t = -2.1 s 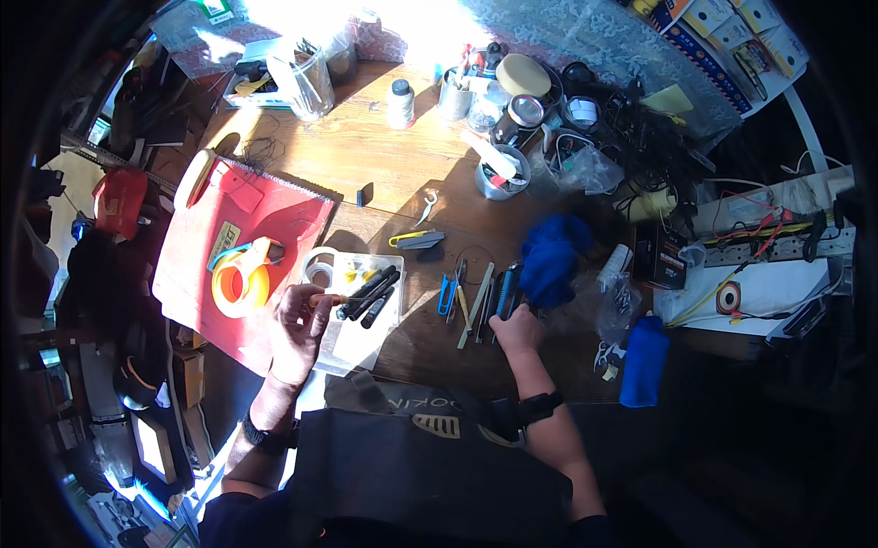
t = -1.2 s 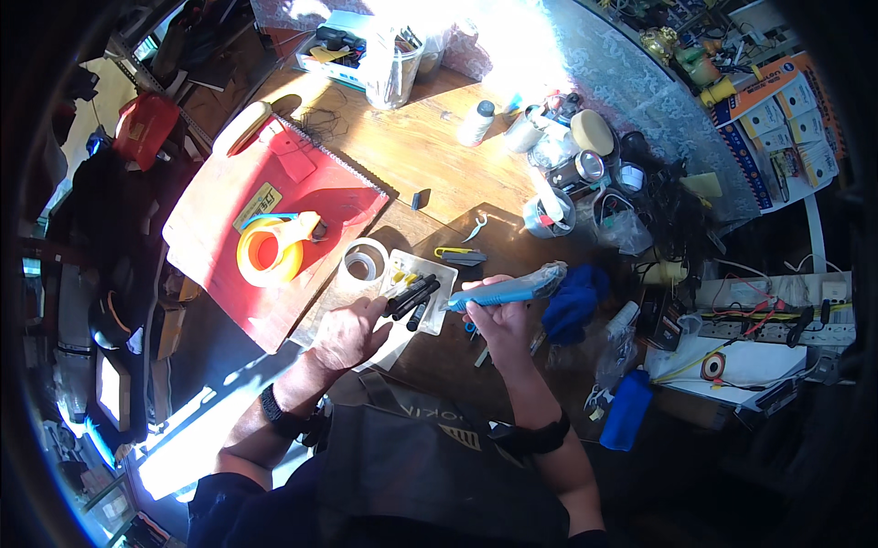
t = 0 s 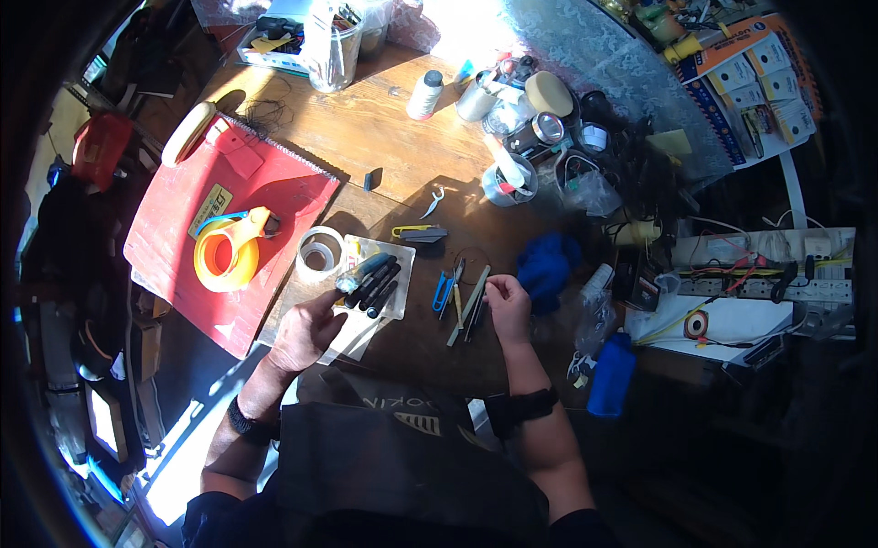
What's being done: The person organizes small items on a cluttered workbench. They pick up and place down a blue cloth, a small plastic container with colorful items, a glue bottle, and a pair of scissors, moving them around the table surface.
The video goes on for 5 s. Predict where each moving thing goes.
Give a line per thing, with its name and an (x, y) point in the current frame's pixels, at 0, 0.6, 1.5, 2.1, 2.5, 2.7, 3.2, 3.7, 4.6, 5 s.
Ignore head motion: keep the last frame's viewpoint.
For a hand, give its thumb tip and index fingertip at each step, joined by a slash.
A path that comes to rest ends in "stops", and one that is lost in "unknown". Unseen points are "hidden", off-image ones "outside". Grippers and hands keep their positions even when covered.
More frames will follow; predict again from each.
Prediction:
thin yellow-handled screwdriver: (339, 300) (338, 302) (334, 305) (328, 305) (324, 305) (313, 296) (291, 296) (317, 323) hidden hidden
metal tweezers: (476, 315) (480, 308) (423, 291) (386, 296) (374, 297) (379, 292) (379, 292) (379, 292) hidden hidden
small yellow blade case: (508, 317) (508, 317) (508, 317) (508, 317) (508, 317) (508, 317) (508, 317) (495, 325) (479, 329) (476, 329)
left hand: (340, 321)/(342, 296) (331, 307)/(330, 303) (340, 312)/(339, 304) (336, 310)/(334, 306) (333, 308)/(330, 306) (327, 296)/(326, 300) (302, 287)/(308, 295) (308, 289)/(313, 300) (393, 302)/(404, 293) (392, 312)/(392, 303)
right hand: (487, 282)/(488, 282) (473, 320)/(488, 318) (442, 319)/(445, 310) (399, 301)/(399, 293) (387, 307)/(385, 294) (407, 307)/(401, 296) (500, 331)/(505, 331) (482, 331)/(487, 335) (473, 337)/(475, 338) (471, 335)/(473, 334)

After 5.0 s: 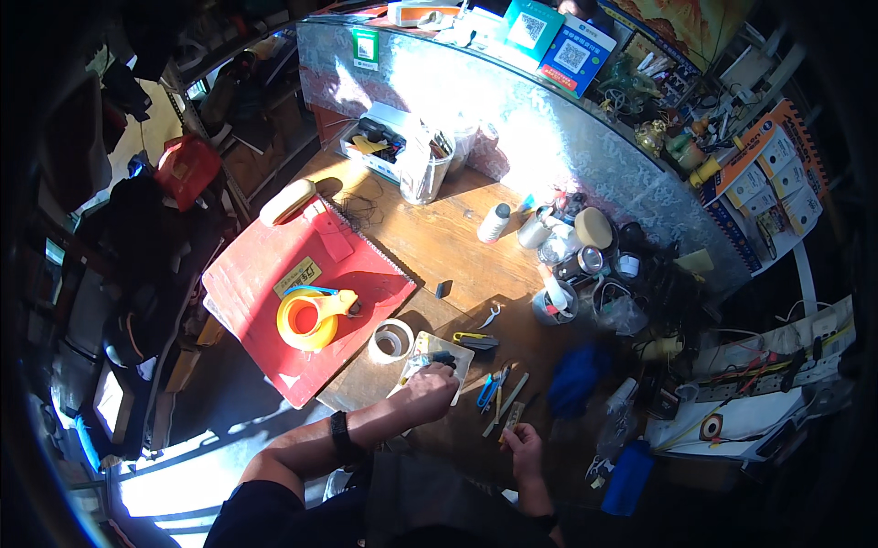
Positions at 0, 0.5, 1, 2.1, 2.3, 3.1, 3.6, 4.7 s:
small yellow blade case: (512, 423) (475, 414) (385, 400) hidden hidden hidden hidden hidden
small wooden-handled tool: (498, 400) (498, 400) (498, 400) (450, 389) (436, 368) stops
slim metal craft knife: (498, 385) (498, 385) (498, 385) (498, 385) (498, 385) (494, 383) (531, 415) (534, 417)
hot glue stick: (506, 404) (506, 404) (506, 404) (506, 404) (506, 404) (506, 404) (506, 404) (460, 446)
left hand: (444, 399)/(445, 392) (477, 402)/(476, 398) (365, 368)/(370, 378) (400, 385)/(400, 385) (398, 384)/(398, 385) (395, 387)/(393, 386) (389, 389)/(387, 389) (444, 439)/(438, 437)
right hand: (505, 430)/(507, 429) (474, 423)/(471, 413) (512, 425)/(512, 424) (450, 398)/(446, 407) (438, 386)/(431, 393) (480, 404)/(488, 410) (506, 422)/(514, 430) (471, 459)/(475, 459)

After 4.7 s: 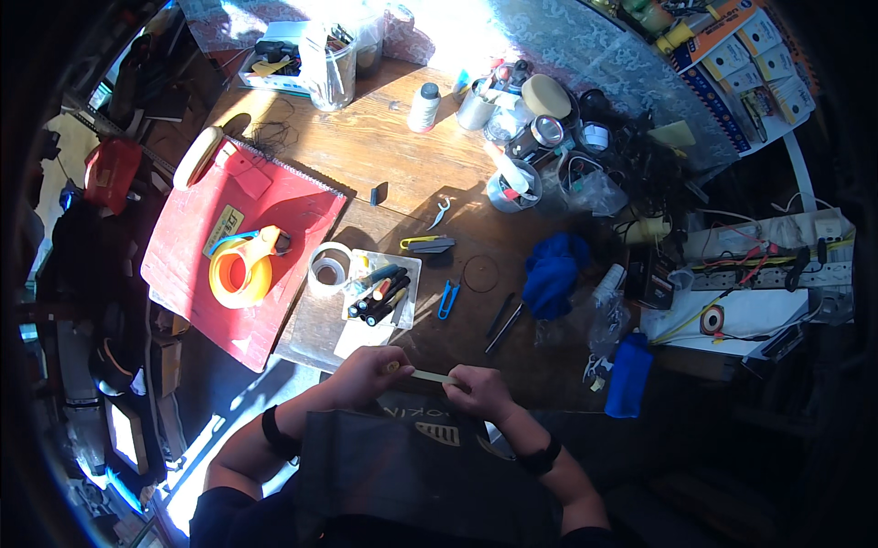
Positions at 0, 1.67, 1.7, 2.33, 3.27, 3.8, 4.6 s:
hot glue stick: (429, 377) (428, 348) (415, 344) (350, 368) (307, 350) (312, 337) (346, 73)
blue thread snips: (449, 300) (449, 300) (449, 300) (496, 341) hidden hidden hidden
flat dark gray tool: (432, 244) (432, 244) (432, 244) (432, 244) (432, 244) (453, 282) hidden
left hand: (410, 371)/(405, 369) (421, 339)/(419, 340) (407, 336)/(404, 342) (346, 351)/(340, 358) (312, 343)/(309, 351) (325, 335)/(323, 326) (351, 104)/(336, 116)
right hand: (449, 385)/(454, 383) (438, 359)/(436, 367) (437, 354)/(436, 363) (487, 347)/(500, 347) (436, 274)/(442, 261) (450, 285)/(452, 293) (454, 296)/(442, 292)

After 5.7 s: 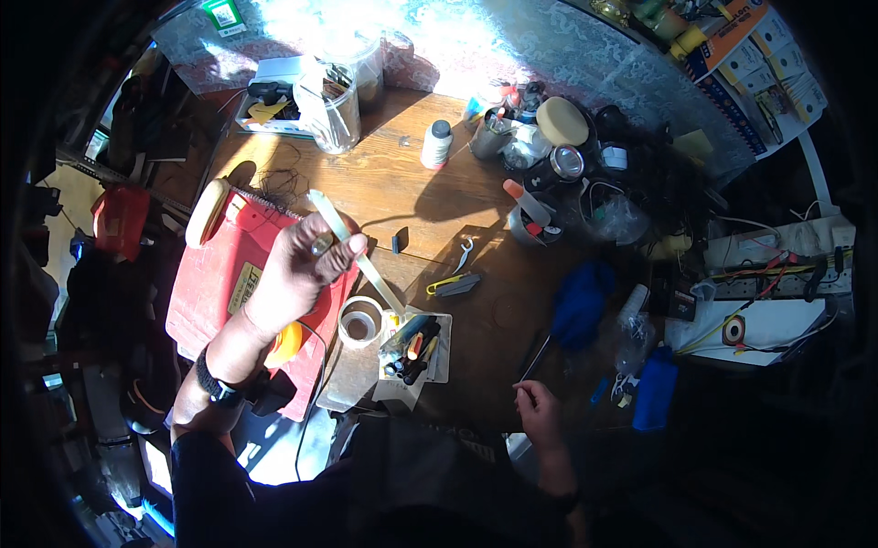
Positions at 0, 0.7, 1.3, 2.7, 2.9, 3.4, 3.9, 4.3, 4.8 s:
small yellow blade case: hidden (361, 368) (450, 405) (321, 262) stops
slim metal craft knife: (534, 359) (534, 359) (534, 359) (534, 359) (534, 359) (539, 355) (527, 356) (527, 369) (523, 374)
small black block: (399, 240) (399, 240) (399, 240) (401, 238) (404, 252) (415, 302) (482, 382) (509, 318) (509, 318)
thin black strip: (531, 348) (531, 348) (531, 348) (531, 348) (531, 348) (531, 348) (509, 357) stops
left hand: (362, 239)/(359, 240) (363, 357)/(374, 338) (442, 393)/(447, 387) (390, 257)/(398, 239) (392, 257)/(398, 252) (403, 310)/(418, 290) (484, 402)/(494, 374) (450, 394)/(460, 377) (383, 360)/(377, 353)
right hand: (519, 392)/(515, 388) (524, 409)/(521, 404) (457, 415)/(454, 415) (526, 384)/(519, 385) (528, 387)/(523, 388) (520, 366)/(535, 360) (509, 372)/(516, 366) (512, 374)/(522, 362) (551, 318)/(581, 287)

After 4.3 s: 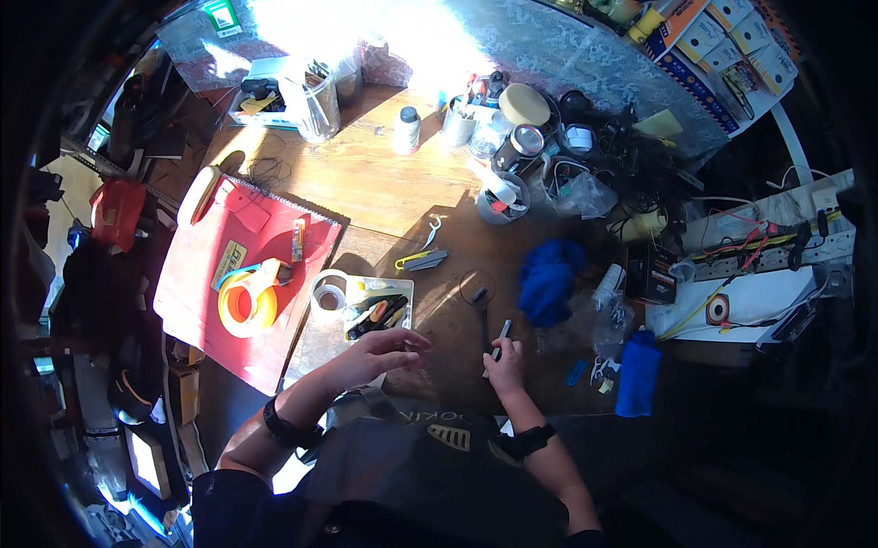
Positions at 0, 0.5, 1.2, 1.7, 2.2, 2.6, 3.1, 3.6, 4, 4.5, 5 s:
blue cloth: (550, 281) (550, 281) (543, 275) (500, 255) (428, 242) (472, 249) (577, 261) (626, 268) (465, 278) (521, 285) (476, 300)
left hand: (412, 359)/(423, 345) (351, 330)/(347, 326) (358, 328)/(355, 332) (357, 330)/(352, 331) (359, 332)/(357, 328) (359, 331)/(352, 330) (354, 329)/(350, 325) (351, 322)/(348, 324) (354, 325)/(351, 324) (356, 327)/(351, 325) (339, 299)/(333, 294)
right hand: (486, 356)/(496, 344) (524, 299)/(551, 266) (548, 285)/(563, 266) (505, 265)/(519, 232) (395, 281)/(388, 244) (467, 290)/(461, 288) (632, 273)/(635, 248) (670, 269)/(661, 238) (468, 284)/(478, 241) (535, 295)/(530, 266) (494, 313)/(486, 286)

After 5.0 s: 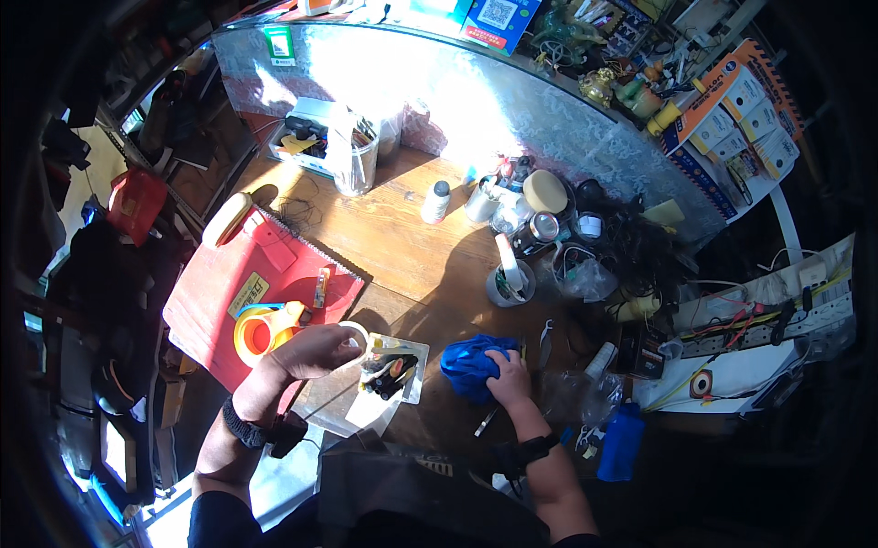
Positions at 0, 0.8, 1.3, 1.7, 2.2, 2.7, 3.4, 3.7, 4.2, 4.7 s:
white bottle with dark cap: (435, 201) (439, 198) (349, 201) stops
clear jar of colorful items: (476, 174) (476, 174) (476, 174) (482, 171) (455, 170) (462, 317) (464, 405) (472, 414) (491, 410) (491, 402)
glue bottle with red cap: hidden (488, 165) (488, 165) (488, 165) (450, 148) (470, 303) (524, 441) (526, 438) hidden hidden
left hand: (360, 351)/(353, 345) (445, 214)/(444, 194) (359, 212)/(360, 197) (465, 182)/(475, 166) (445, 172)/(441, 165) (442, 327)/(448, 310) (441, 424)/(448, 413) (450, 434)/(457, 422) (440, 423)/(457, 375) (442, 403)/(464, 369)
right hand: (494, 379)/(489, 354) (462, 380)/(471, 349) (459, 379)/(470, 348) (460, 380)/(470, 349) (459, 379)/(470, 349) (495, 348)/(508, 317) (527, 433)/(525, 435) (520, 423)/(544, 400) (507, 431)/(528, 396) (502, 439)/(531, 399)

